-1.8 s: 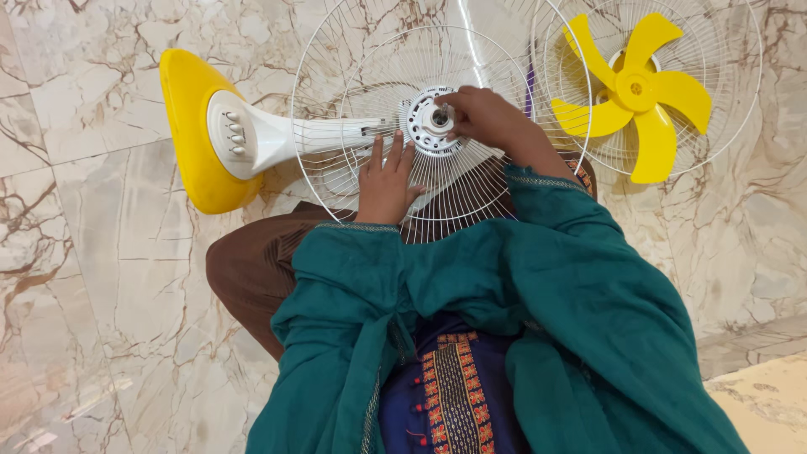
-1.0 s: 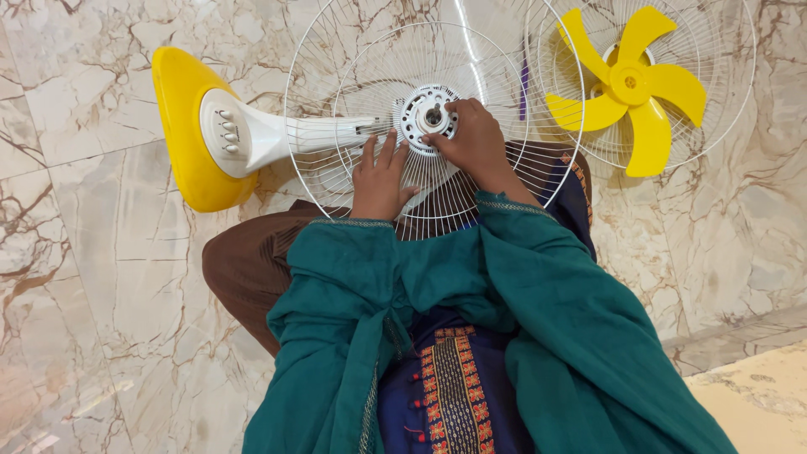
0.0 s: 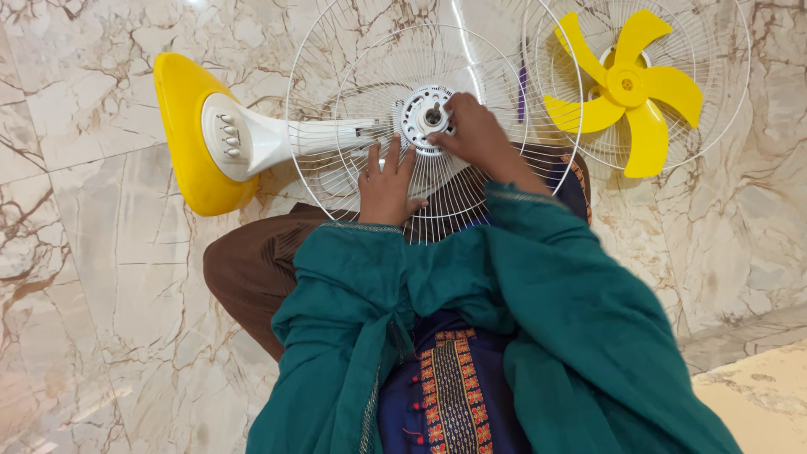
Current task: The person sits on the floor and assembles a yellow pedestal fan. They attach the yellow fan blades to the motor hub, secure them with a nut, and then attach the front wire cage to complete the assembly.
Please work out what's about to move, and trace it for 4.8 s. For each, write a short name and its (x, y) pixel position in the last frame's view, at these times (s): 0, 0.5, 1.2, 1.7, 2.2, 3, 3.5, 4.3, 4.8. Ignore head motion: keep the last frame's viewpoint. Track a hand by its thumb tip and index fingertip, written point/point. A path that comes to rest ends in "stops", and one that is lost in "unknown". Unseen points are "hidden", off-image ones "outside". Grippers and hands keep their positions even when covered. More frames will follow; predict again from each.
left hand: (423, 206)/(412, 148) (421, 206)/(409, 148) (421, 207)/(410, 148) (421, 206)/(409, 148) (423, 201)/(410, 147) (423, 202)/(410, 147) (409, 176)/(396, 136) (218, 113)/(158, 95) (200, 133)/(162, 131)
right hand: (429, 142)/(446, 108) (430, 137)/(420, 105) (424, 131)/(424, 99) (422, 130)/(431, 98) (427, 135)/(425, 104) (417, 128)/(428, 100) (417, 128)/(429, 100) (412, 138)/(418, 107) (409, 130)/(421, 104)

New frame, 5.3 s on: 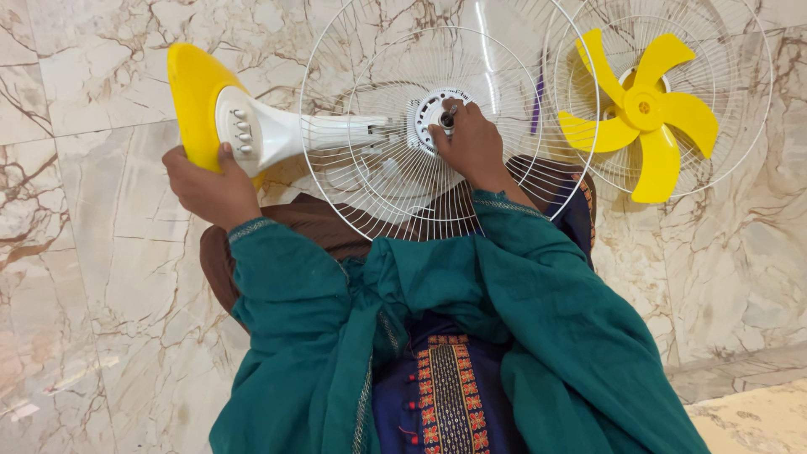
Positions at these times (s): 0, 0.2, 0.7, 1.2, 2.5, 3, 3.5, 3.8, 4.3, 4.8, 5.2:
yellow and white fan body with rear wire guard: (344, 131) (346, 132) (351, 131) (369, 130) (369, 125) (367, 125) (368, 125) (369, 125) (372, 125) (369, 128) (387, 129)
white guard locking ring nut: (446, 121) (450, 120) (455, 117) (471, 118) (477, 113) (476, 113) (475, 114) (475, 114) (478, 116) (483, 121) (500, 122)
left hand: (225, 148)/(189, 151) (228, 157)/(193, 161) (231, 160)/(197, 167) (279, 131)/(217, 110) (433, 157)/(422, 105) (432, 157)/(421, 105) (433, 157)/(421, 105) (433, 157)/(421, 104) (434, 156)/(423, 104) (429, 156)/(416, 105) (449, 195)/(443, 157)
right hand: (433, 130)/(447, 104) (432, 127)/(447, 103) (431, 120)/(454, 100) (464, 140)/(462, 100) (460, 138)/(458, 104) (455, 138)/(458, 105) (451, 138)/(460, 102) (450, 138)/(462, 103) (451, 136)/(464, 103) (449, 135)/(461, 100) (449, 150)/(467, 97)

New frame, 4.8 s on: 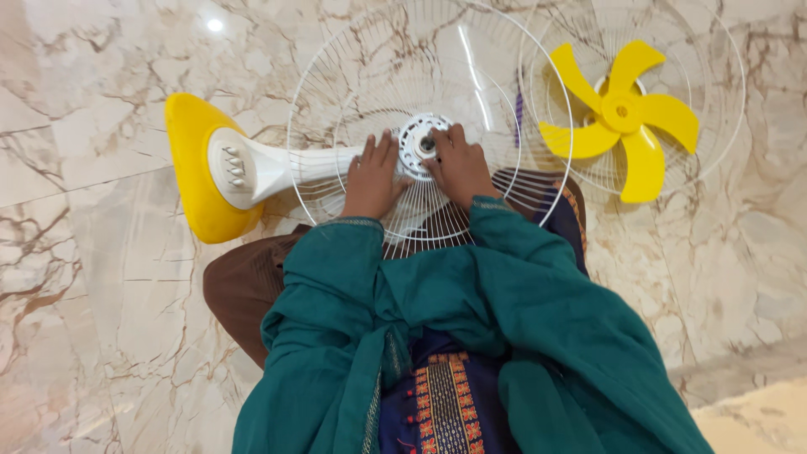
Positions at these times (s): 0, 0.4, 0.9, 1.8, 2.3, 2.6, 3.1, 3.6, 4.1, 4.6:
yellow and white fan body with rear wire guard: (333, 161) (336, 155) (318, 151) stops
white guard locking ring nut: (427, 146) (431, 141) (411, 131) stops
left hand: (411, 185)/(394, 139) (428, 219)/(420, 184) (456, 304)/(467, 269) outside (289, 377)/(286, 374) (242, 377)/(239, 370) (313, 230)/(312, 204) (93, 384)/(78, 384) (71, 338)/(63, 326) (443, 335)/(451, 317)
right hand: (426, 164)/(434, 131) (426, 177)/(438, 128) (471, 158)/(485, 121) (647, 202)/(659, 195) (653, 198)/(663, 191) (655, 169)/(668, 158) (306, 352)/(277, 316) (462, 262)/(453, 263) (486, 300)/(462, 275) (648, 194)/(655, 186)

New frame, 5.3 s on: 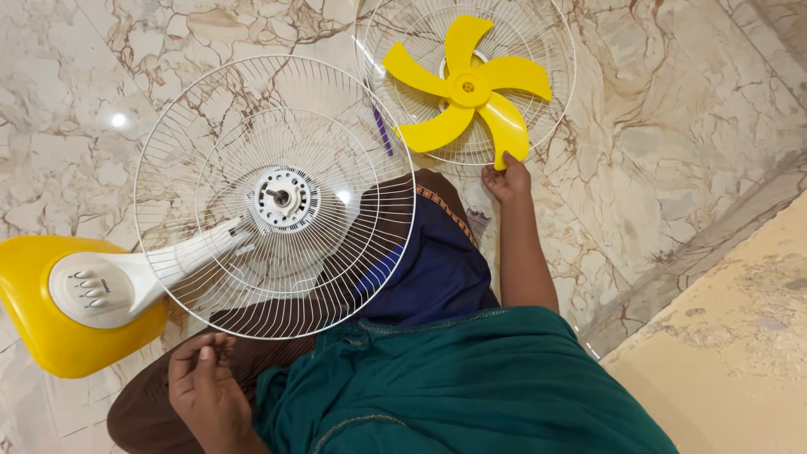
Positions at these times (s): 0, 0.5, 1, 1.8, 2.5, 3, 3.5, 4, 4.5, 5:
yellow five-blade fan propeller: (468, 87) (491, 85) (576, 58) (241, 215) (216, 224) (198, 226) (198, 218) (183, 207) (180, 205) (205, 216)
left hand: (206, 349)/(205, 337) (206, 344)/(206, 337) (206, 348)/(206, 341) (249, 318)/(253, 282) (277, 322)/(242, 279) (281, 313)/(256, 279) (260, 249)/(219, 219) (269, 252)/(230, 225) (271, 252)/(232, 225) (279, 253)/(242, 220)
right hand: (505, 148)/(501, 150) (563, 141)/(561, 134) (622, 166)/(619, 155) (409, 183)/(400, 180) (396, 193)/(388, 190) (382, 213)/(396, 187) (279, 230)/(254, 174) (287, 218)/(274, 181) (282, 206)/(271, 176) (298, 208)/(289, 178)

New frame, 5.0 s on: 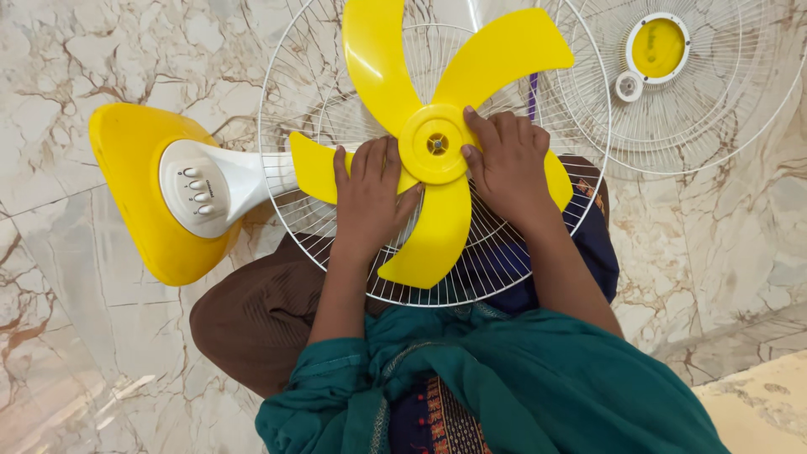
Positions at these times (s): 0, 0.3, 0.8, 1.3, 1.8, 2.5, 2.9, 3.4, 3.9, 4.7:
yellow and white fan body with rear wire guard: (284, 172) (284, 172) (284, 172) (284, 172) (284, 172) (292, 161) (289, 162) (289, 160) stops
yellow five-blade fan propeller: (436, 144) (442, 142) (457, 134) (464, 136) (454, 125) (440, 124) (441, 126) (439, 126) stops
small white blade cap nut: (628, 87) (628, 87) (628, 87) (628, 86) (661, 66) (442, 126) (441, 126) (437, 118) (435, 112) (433, 106)
left hand: (419, 191)/(393, 140) (426, 190)/(395, 138) (416, 184)/(399, 148) (461, 223)/(459, 188) (422, 208)/(417, 175) (370, 197)/(363, 172) (369, 198)/(358, 171) (373, 198)/(361, 167) stops
right hand: (467, 150)/(470, 111) (468, 150)/(472, 110) (680, 114)/(692, 100) (601, 103)/(614, 74) (647, 78)/(669, 46) (439, 161)/(442, 108) (451, 141)/(439, 108) (436, 133)/(450, 109) (419, 105)/(460, 102) (418, 103)/(447, 93)

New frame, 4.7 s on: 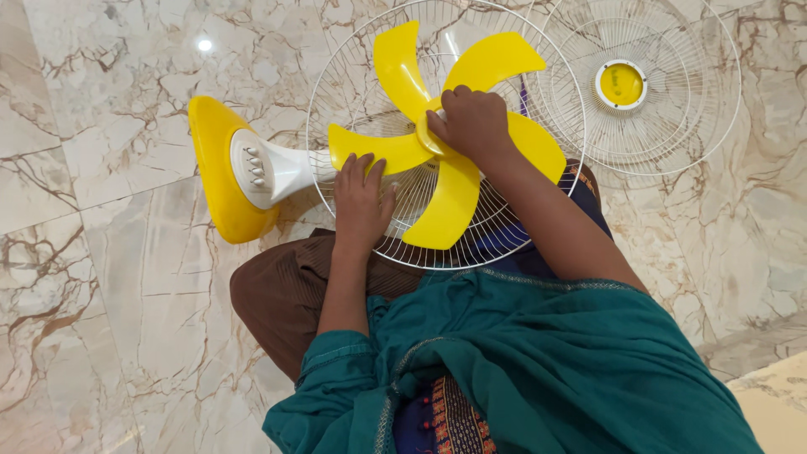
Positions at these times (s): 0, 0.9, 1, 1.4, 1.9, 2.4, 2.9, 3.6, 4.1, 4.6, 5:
left hand: (393, 189)/(381, 162) (392, 190)/(378, 163) (391, 190)/(378, 163) (390, 189)/(376, 161) (390, 188)/(376, 161) (389, 187)/(376, 160) (389, 188)/(375, 162) (388, 188)/(375, 161) (402, 184)/(388, 153) (453, 131)/(438, 118) (446, 120)/(432, 112)
right hand: (430, 117)/(453, 110) (431, 123)/(447, 115) (430, 117)/(447, 113) (423, 125)/(452, 111) (436, 130)/(458, 121) (438, 133)/(443, 115) (451, 135)/(434, 119) (445, 135)/(432, 114) (424, 126)/(451, 108) (453, 145)/(468, 103) (450, 162)/(461, 111)

